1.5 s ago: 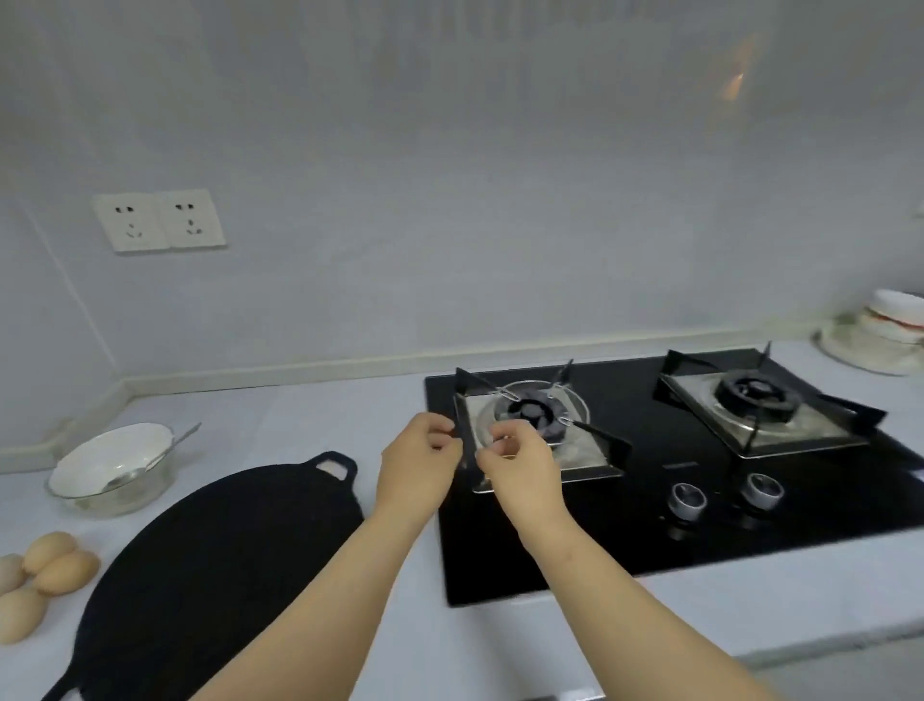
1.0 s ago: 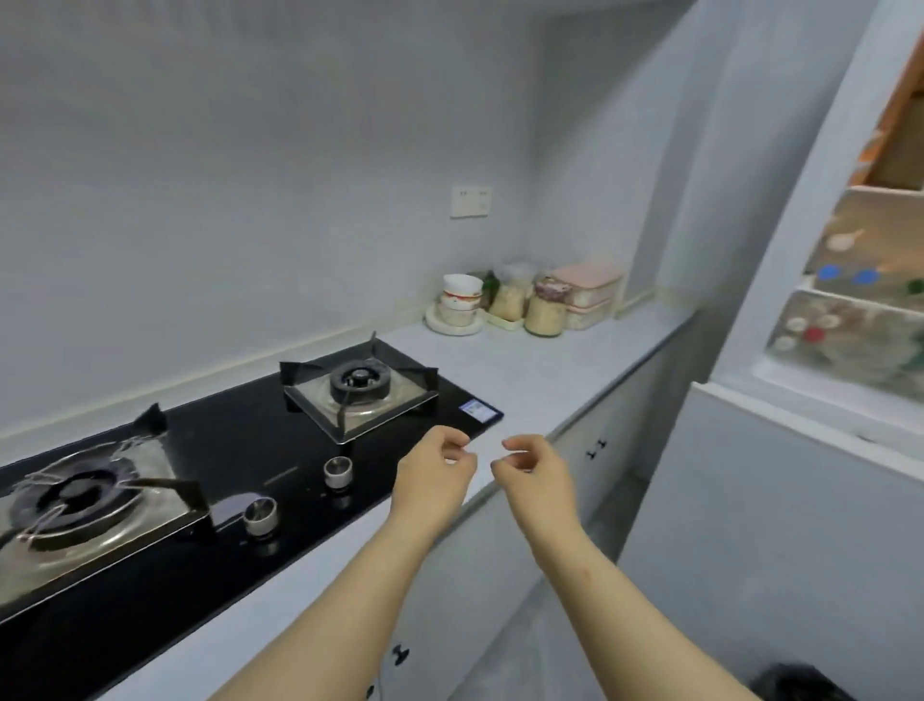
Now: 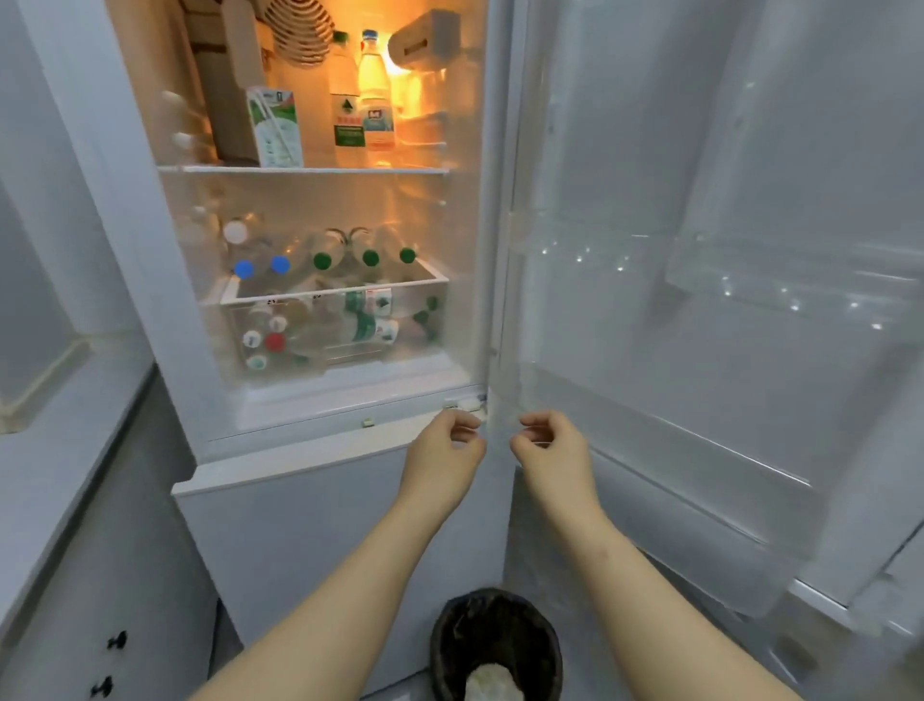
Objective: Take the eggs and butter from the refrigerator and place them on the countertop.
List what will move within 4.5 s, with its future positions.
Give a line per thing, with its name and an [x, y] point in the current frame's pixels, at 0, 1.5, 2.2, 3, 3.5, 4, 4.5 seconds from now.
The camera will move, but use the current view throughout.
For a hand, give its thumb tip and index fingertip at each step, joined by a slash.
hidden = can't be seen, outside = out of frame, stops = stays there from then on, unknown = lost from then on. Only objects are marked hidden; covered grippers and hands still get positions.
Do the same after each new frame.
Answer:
blue and gold butter packet: hidden [559, 440] [549, 430] [552, 382] [542, 368] [516, 370] [619, 550]
blue and gold butter packet: hidden [567, 454] [580, 442] [574, 414] [576, 407] [577, 398] [776, 564]
left hand: [476, 434]/[481, 421] [555, 446]/[553, 427] [543, 424]/[549, 421] [555, 379]/[551, 369] [545, 364]/[553, 351] [529, 360]/[530, 354] [639, 531]/[675, 530]
right hand: [518, 437]/[514, 418] [564, 463]/[576, 452] [585, 438]/[592, 439] [580, 416]/[570, 406] [577, 389]/[569, 399] [562, 395]/[561, 387] [725, 540]/[745, 541]

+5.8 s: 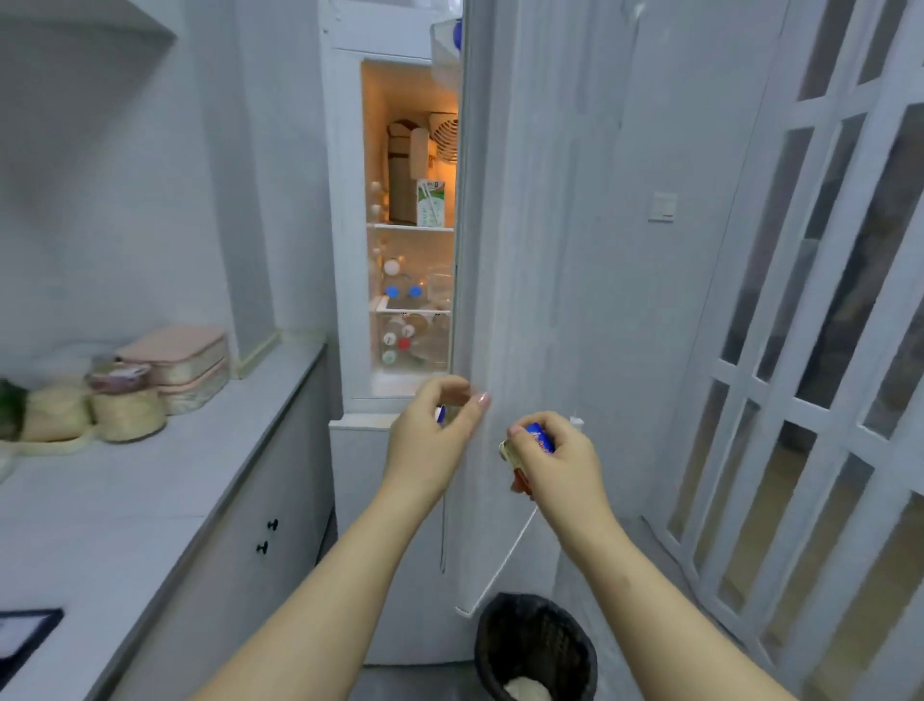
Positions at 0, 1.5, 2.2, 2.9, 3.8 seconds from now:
white refrigerator door: [527, 275] [405, 247] hidden hidden hidden
blue and gold butter packet: [440, 415] [278, 321] outside hidden hidden
blue and gold butter packet: [528, 444] [337, 331] [4, 490] hidden hidden
left hand: [485, 393]/[478, 385] [288, 320]/[283, 312] outside unknown
right hand: [511, 429]/[509, 443] [326, 324]/[322, 322] outside unknown

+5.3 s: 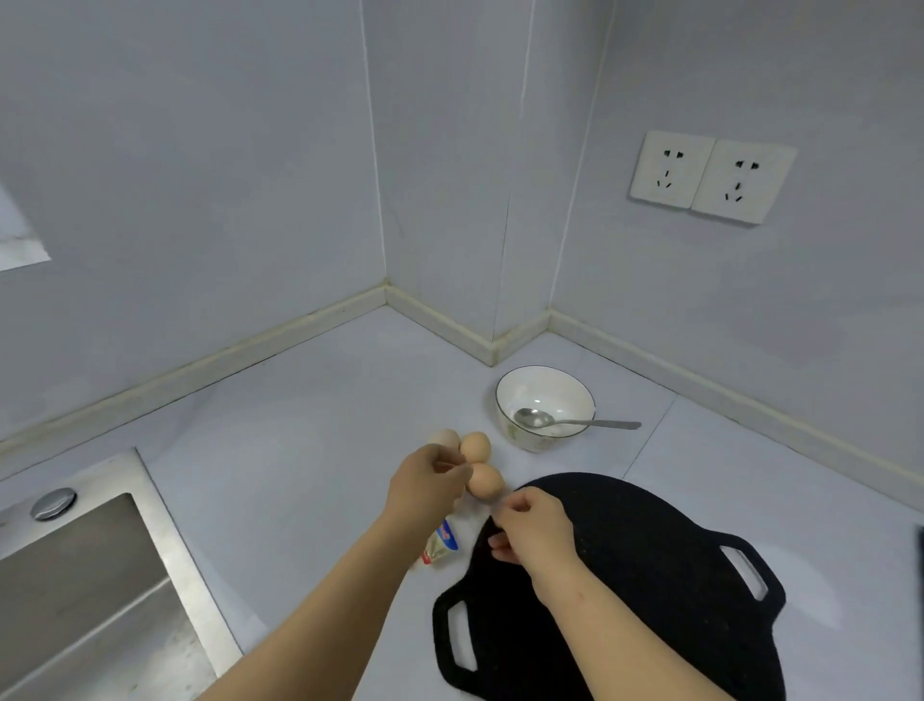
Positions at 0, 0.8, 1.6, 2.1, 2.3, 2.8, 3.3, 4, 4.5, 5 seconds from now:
white bowl with spoon: [544, 406] [544, 406] [542, 401] [506, 389] [511, 378] [493, 388] stops
black two-handled griddle pan: [628, 593] [628, 593] [628, 593] [628, 593] [628, 593] [592, 594] [645, 630] [652, 620] [647, 602] [652, 587]
left hand: [464, 465]/[467, 461] [572, 442]/[541, 368] [556, 430]/[543, 364] [519, 417]/[506, 358] [530, 388]/[510, 343] [614, 564]/[609, 514] [699, 648]/[704, 574] [681, 609]/[691, 557] [650, 570]/[657, 522] [644, 561]/[642, 501]
right hand: [499, 505]/[495, 504] [588, 453]/[591, 438] [576, 437]/[556, 417] [540, 417]/[525, 400] [555, 436]/[549, 419] [635, 542]/[625, 503] [719, 603]/[726, 561] [703, 606]/[730, 570] [699, 571]/[693, 565] [684, 550]/[698, 523]

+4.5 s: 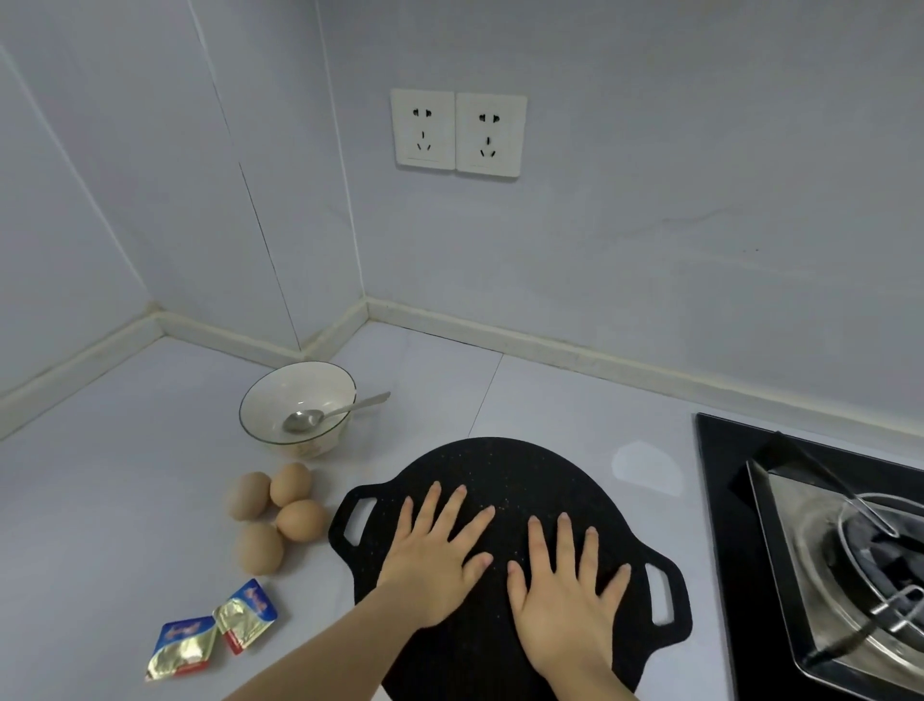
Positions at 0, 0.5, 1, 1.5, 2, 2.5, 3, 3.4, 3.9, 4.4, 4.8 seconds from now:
black two-handled griddle pan: [500, 571] [501, 554] [502, 562] [520, 560] [524, 557] [540, 514] [544, 501] [549, 491] [538, 466] [545, 456] [552, 454]
left hand: [488, 546]/[490, 493] [481, 540]/[475, 476] [498, 532]/[489, 472] [529, 534]/[515, 474] [509, 534]/[493, 479] [535, 482]/[518, 434] [534, 462]/[520, 419] [512, 590]/[531, 502] [506, 555]/[526, 482] [490, 459]/[494, 425] [296, 388]/[306, 378]
right hand: [518, 539]/[530, 521] [509, 519]/[525, 480] [531, 554]/[541, 499] [543, 532]/[561, 492] [544, 533]/[556, 490] [567, 478]/[575, 444] [567, 457]/[574, 428] [549, 500]/[558, 466] [535, 488]/[536, 456] [501, 470]/[503, 446] [384, 452]/[389, 431]

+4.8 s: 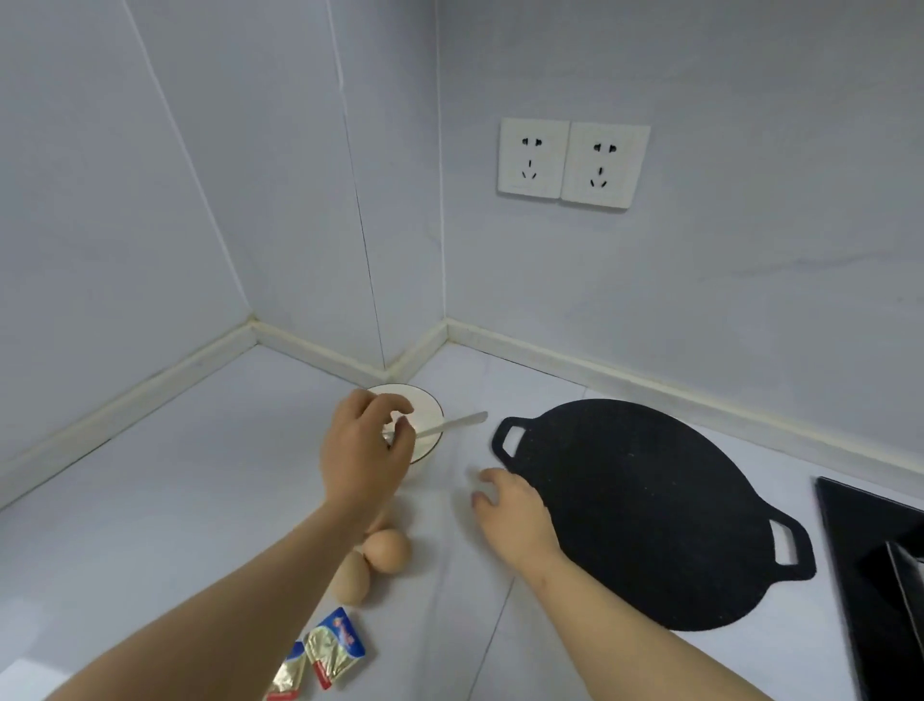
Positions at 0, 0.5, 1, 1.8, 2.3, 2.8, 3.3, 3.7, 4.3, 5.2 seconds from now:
white bowl with spoon: [409, 423] [399, 420] [452, 386] [469, 378] stops
brown egg: [351, 578] [351, 578] [351, 578] [351, 578] [342, 573] [352, 580] [373, 517] [405, 436] [415, 437] [427, 423]
brown egg: [385, 551] [385, 551] [385, 551] [385, 551] [378, 552] [380, 560] [412, 526] [444, 445] [451, 443] [465, 443]
left hand: [395, 417]/[404, 408] [348, 434]/[351, 417] [414, 406]/[412, 387] [371, 438]/[387, 418] [347, 566]/[350, 526] [355, 595]/[361, 547] [388, 532]/[377, 483] [416, 445]/[408, 412] [420, 445]/[423, 410] [345, 543]/[363, 485]
right hand: [474, 489]/[475, 466] [432, 445]/[440, 418] [481, 410]/[481, 386] [468, 483]/[461, 461] [369, 567]/[368, 530] [375, 566]/[383, 534] [394, 537]/[404, 508] [441, 444]/[447, 431] [438, 446]/[454, 428] [360, 529]/[358, 475]

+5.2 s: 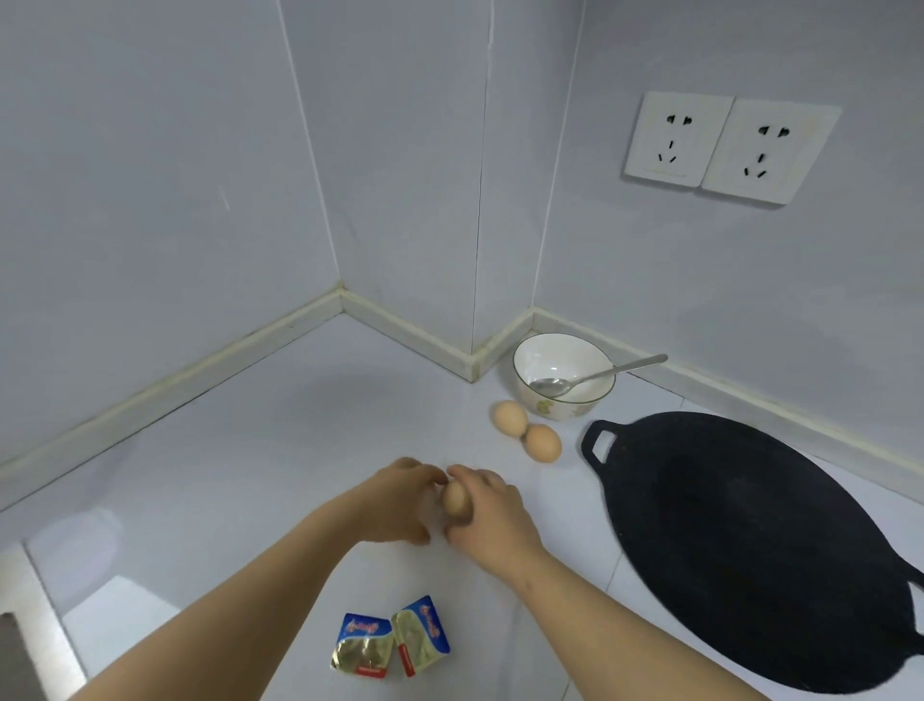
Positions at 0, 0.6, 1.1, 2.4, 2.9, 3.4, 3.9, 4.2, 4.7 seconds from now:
blue and gold butter packet: [362, 646] [362, 646] hidden [380, 628] [396, 618] [467, 559] [484, 510] [477, 508] [481, 499]
blue and gold butter packet: [420, 635] [420, 635] [420, 635] [423, 617] [455, 644] [531, 587] [528, 530] stops
brown egg: [456, 499] [534, 476] [538, 474] stops
pale beige egg: [430, 506] [486, 458] [499, 454] stops
left hand: [431, 528]/[449, 471] [492, 477]/[490, 423] [514, 467]/[495, 421] [379, 672]/[403, 581] [398, 654]/[417, 589] [461, 564]/[486, 525] [480, 519]/[498, 471] [478, 524]/[477, 504] [476, 506]/[477, 484]
right hand: [448, 517]/[446, 461] [522, 477]/[538, 452] [524, 472]/[546, 452] [384, 669]/[405, 571] [456, 685]/[435, 614] [539, 615]/[558, 614] [531, 547]/[541, 538] [531, 539]/[542, 526] [538, 540]/[534, 523]

